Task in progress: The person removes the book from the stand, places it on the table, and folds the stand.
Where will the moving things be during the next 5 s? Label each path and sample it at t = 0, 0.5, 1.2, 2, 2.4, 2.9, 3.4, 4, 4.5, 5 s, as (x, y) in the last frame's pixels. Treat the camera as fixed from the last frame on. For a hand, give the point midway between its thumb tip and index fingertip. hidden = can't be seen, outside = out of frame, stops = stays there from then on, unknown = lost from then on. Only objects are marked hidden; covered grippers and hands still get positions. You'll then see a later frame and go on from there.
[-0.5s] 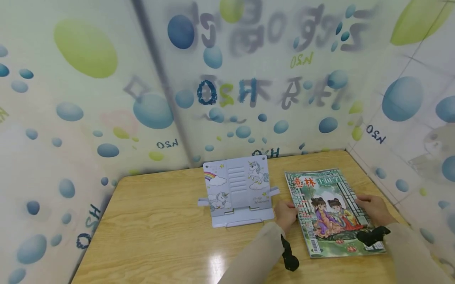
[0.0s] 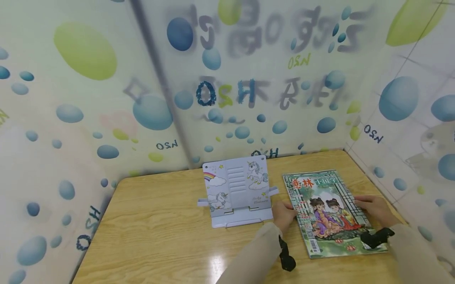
left hand: (292, 211) (290, 213) (281, 209) (242, 196) (219, 190) (197, 184) (203, 183) (204, 184) (203, 187) (202, 192)
right hand: (352, 199) (351, 196) (314, 185) (277, 178) (269, 174) (265, 172) (263, 175) (264, 175) (262, 174) (259, 171)

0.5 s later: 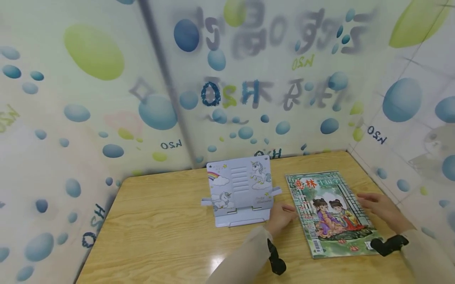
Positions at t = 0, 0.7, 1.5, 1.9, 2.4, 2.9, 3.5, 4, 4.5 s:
left hand: (293, 213) (284, 209) (246, 195) (223, 189) (201, 183) (207, 183) (207, 183) (207, 186) (206, 192)
right hand: (355, 197) (317, 186) (280, 178) (273, 174) (269, 172) (267, 175) (267, 175) (266, 174) (262, 171)

